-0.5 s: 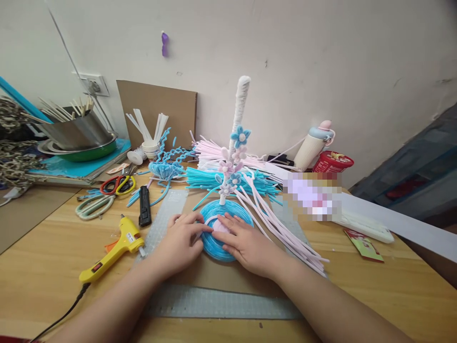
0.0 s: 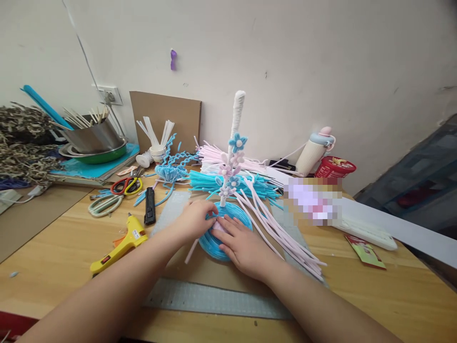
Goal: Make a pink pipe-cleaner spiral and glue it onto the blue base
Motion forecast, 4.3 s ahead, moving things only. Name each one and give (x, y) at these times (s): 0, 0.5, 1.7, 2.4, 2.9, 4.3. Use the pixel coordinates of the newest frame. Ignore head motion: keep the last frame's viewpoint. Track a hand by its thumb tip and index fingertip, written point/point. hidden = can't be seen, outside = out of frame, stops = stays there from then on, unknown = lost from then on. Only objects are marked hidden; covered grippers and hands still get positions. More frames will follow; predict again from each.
left hand: (213, 218)/(217, 216) (213, 217)/(215, 220) (202, 247)/(207, 251) (218, 256)/(224, 261) (208, 229)/(222, 228) (222, 253)/(228, 235)
right hand: (222, 246)/(211, 232) (222, 246)/(212, 234) (222, 246)/(212, 234) (223, 246)/(212, 234) (223, 247)/(211, 235) (237, 260)/(223, 257)

